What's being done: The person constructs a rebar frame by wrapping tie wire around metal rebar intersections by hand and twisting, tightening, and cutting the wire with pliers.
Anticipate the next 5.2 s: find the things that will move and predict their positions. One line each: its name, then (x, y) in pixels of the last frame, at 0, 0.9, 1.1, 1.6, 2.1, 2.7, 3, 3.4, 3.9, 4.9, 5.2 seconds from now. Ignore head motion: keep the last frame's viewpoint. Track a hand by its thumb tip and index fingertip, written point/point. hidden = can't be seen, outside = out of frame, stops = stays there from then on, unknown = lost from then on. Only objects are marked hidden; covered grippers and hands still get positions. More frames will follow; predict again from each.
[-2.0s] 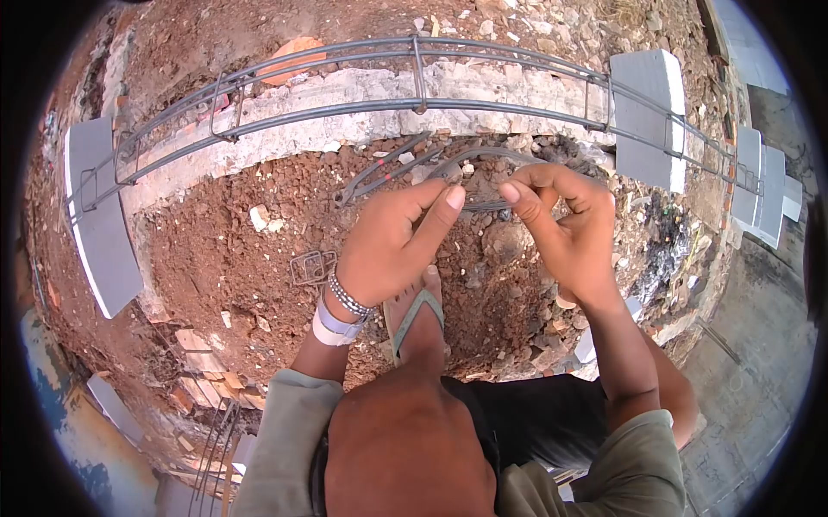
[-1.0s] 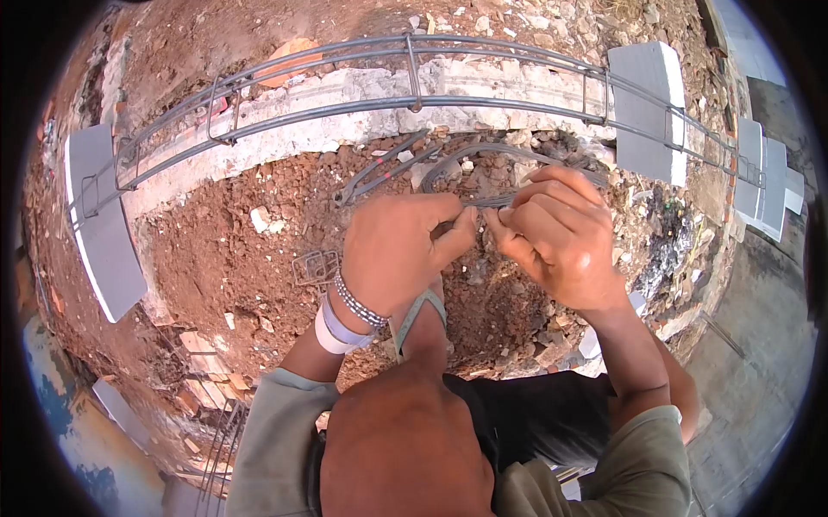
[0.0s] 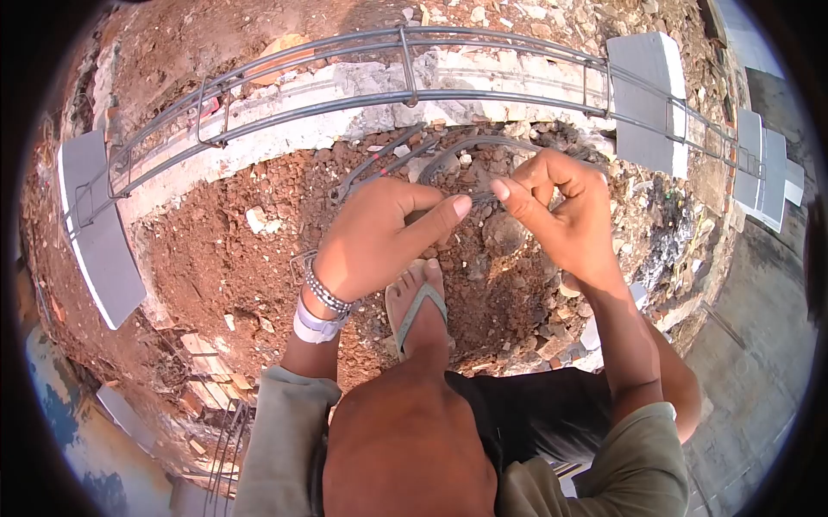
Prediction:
thin piece of tie wire: (481, 198) (478, 197) (471, 215) (477, 231) (493, 215) (480, 228) (498, 222) (478, 216) (459, 211) (462, 227) (458, 214)
left hand: (467, 210)/(436, 240) (463, 206)/(435, 243) (474, 217)/(436, 241) (467, 229)/(446, 251) (481, 227)/(441, 253) (468, 230)/(420, 264) (495, 229)/(478, 230) (458, 219)/(446, 213) (440, 224)/(413, 222) (441, 198)/(426, 210) (458, 186)/(437, 202)
right hand: (499, 202)/(514, 204) (490, 190)/(504, 209) (477, 224)/(494, 227) (488, 209)/(485, 244) (504, 214)/(516, 218) (509, 237)/(514, 222) (523, 190)/(521, 205) (498, 192)/(489, 220) (471, 207)/(488, 227) (474, 204)/(487, 252) (467, 221)/(468, 216)

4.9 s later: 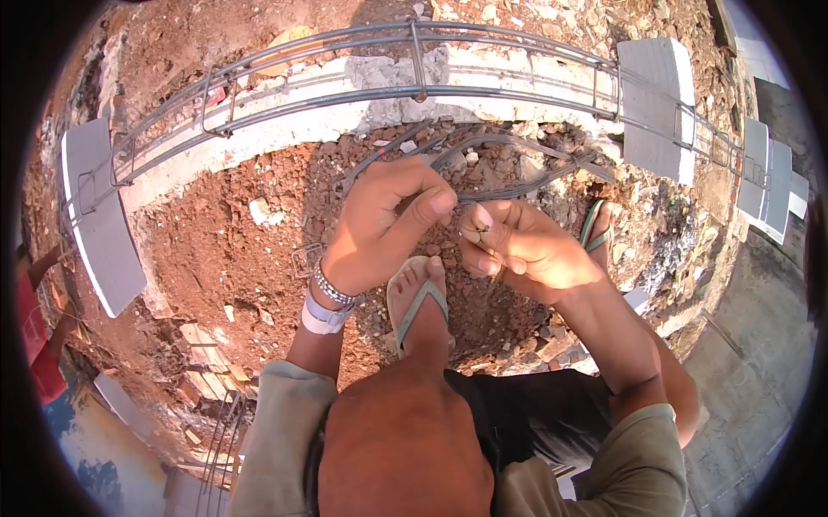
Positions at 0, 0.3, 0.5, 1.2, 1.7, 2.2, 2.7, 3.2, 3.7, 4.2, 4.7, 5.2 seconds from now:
thin piece of tie wire: (468, 225) (465, 211) (487, 198) (501, 194) (381, 195) (377, 189) (369, 171) (460, 163) (463, 159) (441, 98) (430, 92) (427, 95)
left hand: (448, 195)/(432, 207) (466, 183)/(444, 199) (457, 192)/(440, 206) (394, 195)/(388, 193) (364, 195)/(371, 195) (379, 188)/(401, 212) (347, 185)/(378, 182) (380, 125)/(353, 110) (413, 47)/(394, 42) (440, 63)/(409, 37) (425, 72)/(412, 62) (406, 90)/(400, 95)
right hand: (482, 202)/(492, 252) (474, 219)/(475, 214) (499, 188)/(501, 233) (511, 174)/(517, 212) (392, 207)/(384, 187) (374, 183)/(369, 186) (379, 172)/(381, 180) (467, 180)/(451, 179) (467, 168)/(454, 170) (450, 109)/(430, 120) (438, 99)/(422, 109) (438, 97)/(427, 95)

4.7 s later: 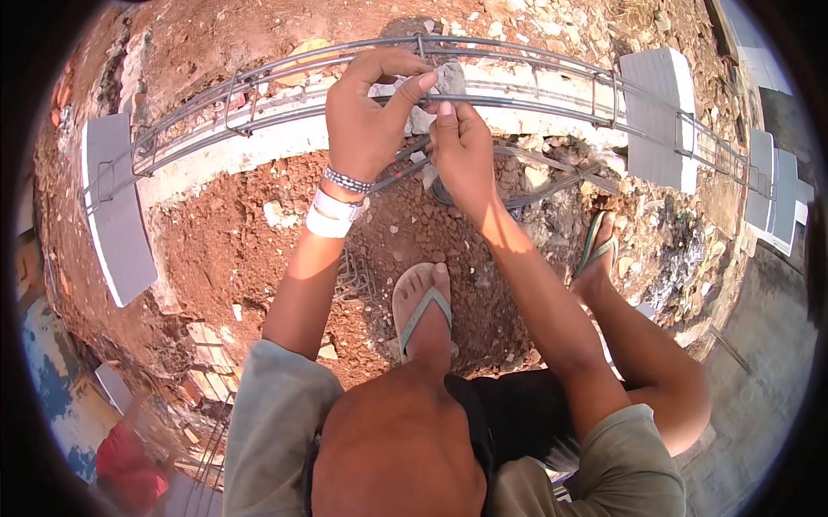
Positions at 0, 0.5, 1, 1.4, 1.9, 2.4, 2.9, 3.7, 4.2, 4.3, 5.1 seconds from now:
left hand: (428, 80)/(417, 71) (411, 95)/(407, 101) (425, 84)/(418, 90) (416, 112)/(424, 59) (391, 102)/(400, 73) (394, 75)/(396, 95) (412, 76)/(399, 71) (414, 85)/(414, 79) (409, 91)/(414, 84) (411, 86)/(411, 76) (417, 112)/(437, 101)
right hand: (442, 107)/(428, 116) (442, 105)/(432, 103) (432, 105)/(418, 112) (411, 110)/(410, 102) (413, 128)/(408, 103) (420, 117)/(407, 112) (430, 105)/(420, 111) (464, 107)/(474, 110) (462, 61)/(449, 54) (458, 77)/(458, 72) (421, 40)/(427, 30)

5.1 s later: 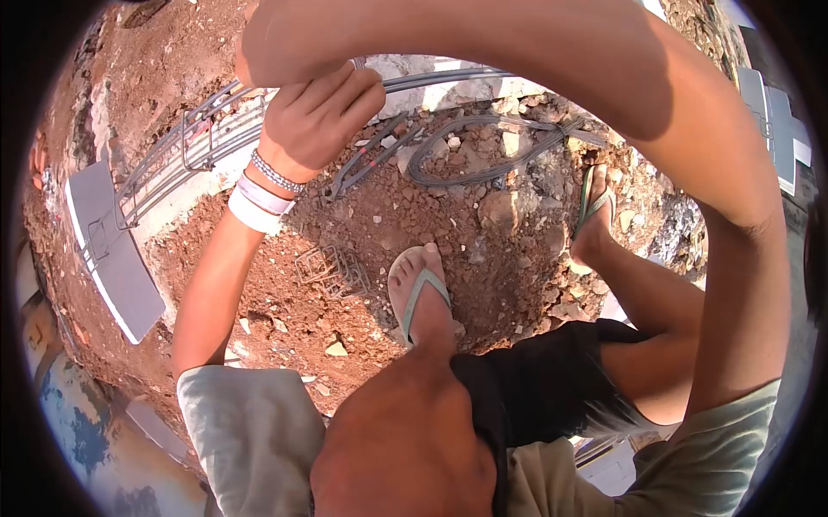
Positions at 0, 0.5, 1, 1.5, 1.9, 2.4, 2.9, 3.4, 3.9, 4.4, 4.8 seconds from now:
long metal pliers with red marks: (371, 155) (371, 155) (375, 169) (379, 183) (382, 195) (399, 169) (397, 148) (371, 101) (408, 34) outside outside
thin piece of tie wire: hidden hidden (375, 90) (372, 98) (366, 99) (364, 103) (356, 108) (362, 94) (362, 94) (386, 83) hidden
left hand: (358, 103)/(374, 88) (366, 91)/(370, 83) (374, 90)/(349, 97) (370, 115)/(357, 105) (351, 121)/(334, 92) (349, 136)/(329, 105) (345, 151)/(327, 123) (362, 78)/(422, 87) (380, 33)/(394, 33) (304, 63)/(379, 51) (411, 11)/(396, 5)
right hand: (329, 32)/(336, 20) (419, 193)/(409, 173) (367, 174)/(355, 158) (357, 173)/(351, 149) (410, 215)/(409, 204) (473, 193)/(444, 168) (477, 172)/(437, 148) (412, 133)/(436, 107) outside outside outside

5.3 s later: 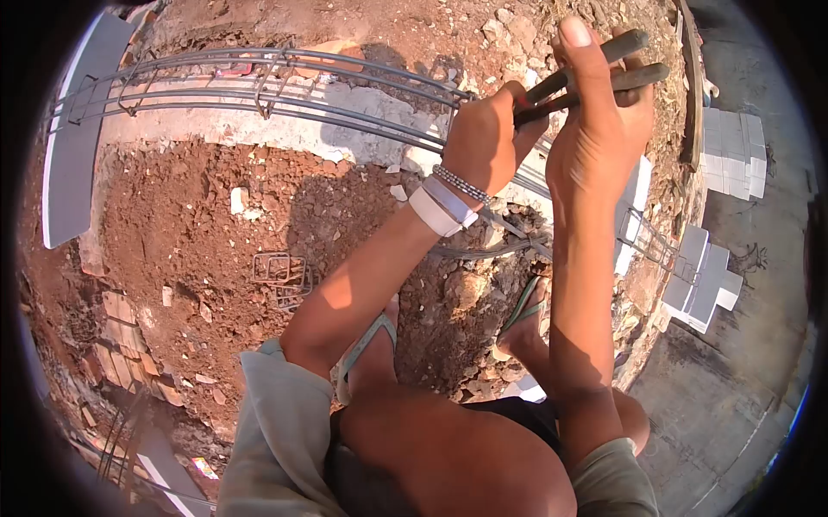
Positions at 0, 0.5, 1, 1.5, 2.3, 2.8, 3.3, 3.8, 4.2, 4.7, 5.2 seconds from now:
long metal pliers with red marks: (550, 97) (545, 105) (617, 91) (631, 125) (653, 188) (659, 144) (683, 207) (613, 146) (654, 333) (424, 274) (385, 258)
left hand: (549, 122)/(531, 109) (552, 132)/(527, 114) (509, 130)/(501, 116) (555, 126)/(544, 117) (569, 157)/(546, 155) (558, 185)/(550, 166) (577, 138)/(567, 112) (561, 143)/(556, 115) (571, 221)/(571, 179) (400, 299)/(388, 271) (328, 271)/(327, 269)
right hand: (581, 32)/(606, 35) (609, 43)/(555, 14) (596, 133)/(573, 119) (629, 72)/(593, 95) (648, 177)/(609, 121) (609, 99)/(609, 103) (661, 119)/(673, 134) (628, 100)/(650, 58) (636, 375)/(645, 328) (464, 231)/(456, 232) (440, 240)/(439, 232)

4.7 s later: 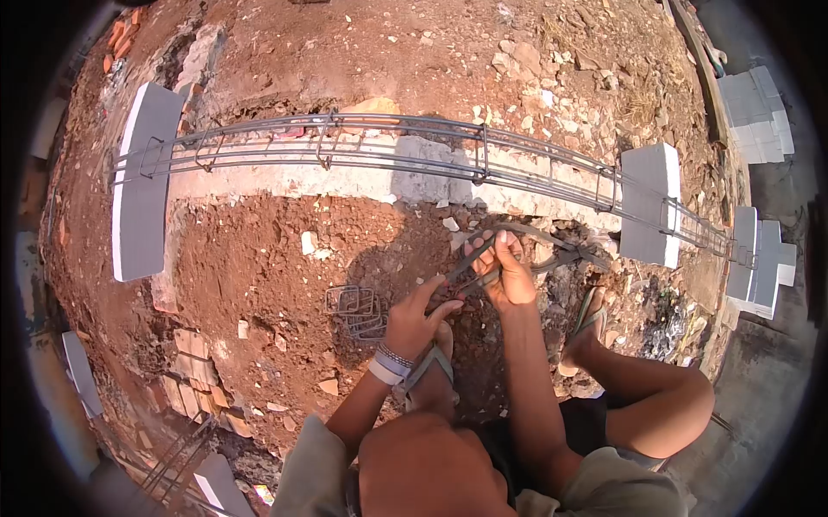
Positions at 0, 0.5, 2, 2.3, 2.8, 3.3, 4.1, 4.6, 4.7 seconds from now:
long metal pliers with red marks: (466, 271) (439, 273) (370, 263) stops
thin piece of tie wire: hidden (388, 290) (347, 183) (337, 167) (326, 162) stops
left hand: (455, 307)/(442, 283) (390, 286)/(389, 286) (295, 146)/(291, 135) (321, 137)/(313, 129) (295, 127)/(306, 139) (306, 175)/(305, 155) (309, 160)/(302, 154) (305, 166)/(277, 148) (308, 166)/(280, 153)
right hand: (504, 241)/(498, 244) (488, 257)/(488, 251) (352, 202)/(350, 206) (338, 184)/(334, 189) (333, 172)/(330, 181) (334, 171)/(336, 187) (323, 173)/(326, 193) (327, 182)/(340, 188) (328, 178)/(335, 188)

